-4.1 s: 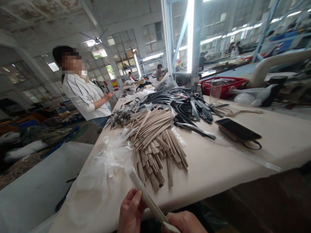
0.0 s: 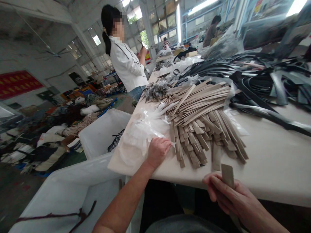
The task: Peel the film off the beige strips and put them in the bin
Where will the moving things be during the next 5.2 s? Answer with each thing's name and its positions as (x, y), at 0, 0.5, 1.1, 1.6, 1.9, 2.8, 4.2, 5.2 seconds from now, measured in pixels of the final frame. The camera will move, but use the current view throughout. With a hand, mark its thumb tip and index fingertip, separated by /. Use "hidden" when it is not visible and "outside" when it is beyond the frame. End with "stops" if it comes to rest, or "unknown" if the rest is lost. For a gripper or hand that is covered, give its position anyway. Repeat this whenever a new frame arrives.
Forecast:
beige strip: (230, 191) (202, 190) (192, 165) (204, 185) (225, 189) (206, 198) (171, 163) (155, 162)
clear plastic film sleeve: (168, 142) (174, 166) (177, 168) (175, 156) (178, 158) (173, 151) (168, 159) (153, 160)
left hand: (170, 145)/(171, 145) (175, 185)/(183, 184) (187, 183)/(192, 185) (180, 162)/(178, 164) (180, 163)/(180, 168) (169, 151)/(169, 154) (171, 162)/(175, 158) (147, 160)/(156, 163)
right hand: (208, 175)/(203, 184) (175, 164)/(181, 172) (177, 166)/(181, 173) (193, 183)/(193, 198) (188, 162)/(193, 168) (178, 171)/(177, 185) (182, 180)/(179, 190) (166, 178)/(168, 186)

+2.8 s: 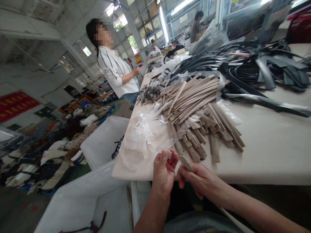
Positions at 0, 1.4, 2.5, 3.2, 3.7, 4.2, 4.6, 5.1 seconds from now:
beige strip: (207, 192) (170, 162) (154, 164) (97, 215) hidden hidden hidden hidden
clear plastic film sleeve: (170, 150) (166, 159) (152, 162) (96, 212) hidden hidden hidden hidden
clear plastic film sleeve: (193, 126) (193, 126) (193, 126) (193, 126) (181, 136) (180, 145) (193, 159) hidden
left hand: (166, 151)/(167, 154) (168, 162)/(173, 157) (146, 163)/(156, 165) (96, 194)/(95, 198) unknown
right hand: (177, 170)/(178, 183) (182, 177)/(182, 188) (167, 177)/(171, 186) unknown

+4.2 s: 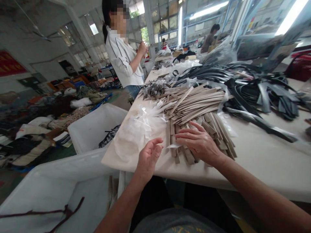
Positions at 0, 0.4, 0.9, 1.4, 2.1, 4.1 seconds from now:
clear plastic film sleeve: (175, 146) (186, 160) hidden hidden (180, 160) (157, 156)
bunch of beige strips: hidden hidden (230, 126) (232, 127) (242, 147) (202, 188)
left hand: (161, 145)/(162, 140) (189, 161)/(192, 166) unknown
right hand: (182, 141)/(176, 143) (196, 153)/(187, 152) (210, 149)/(208, 139) (230, 135)/(231, 134) (236, 138)/(230, 140) (205, 191)/(201, 183)

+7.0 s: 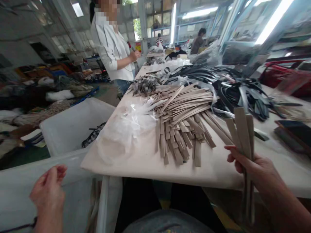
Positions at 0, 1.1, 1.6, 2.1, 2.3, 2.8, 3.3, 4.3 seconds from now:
bunch of beige strips: (246, 159) (286, 161) (244, 158) (199, 155) (173, 171) (160, 164) (170, 148) (196, 176)
clear plastic film sleeve: hidden hidden hidden (133, 147) (144, 162) (146, 177) (142, 157) (157, 143)
right hand: (230, 147)/(224, 149) (238, 132)/(244, 133) unknown

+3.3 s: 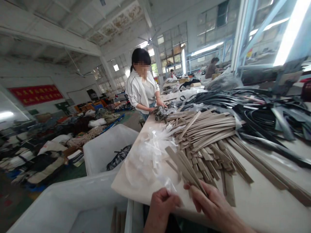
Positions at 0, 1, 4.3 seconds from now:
bunch of beige strips: (192, 176) (227, 214) hidden
clear plastic film sleeve: (166, 183) (179, 169) hidden
left hand: (181, 198)/(181, 202) (186, 170)/(189, 173) (108, 194)/(109, 194)
right hand: (188, 185)/(190, 197) (238, 216)/(227, 206) unknown

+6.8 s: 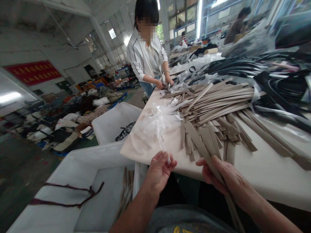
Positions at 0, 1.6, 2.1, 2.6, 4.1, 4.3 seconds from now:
bunch of beige strips: (214, 168) hidden hidden (200, 168) hidden hidden
clear plastic film sleeve: (162, 142) (169, 139) (174, 148) (174, 153) hidden hidden
beige strip: (200, 146) (183, 155) (179, 153) (177, 156) hidden hidden
left hand: (167, 154)/(167, 157) (185, 155)/(188, 151) (182, 152)/(186, 150) (186, 160)/(196, 165) (119, 154)/(121, 154) (133, 148)/(131, 148)

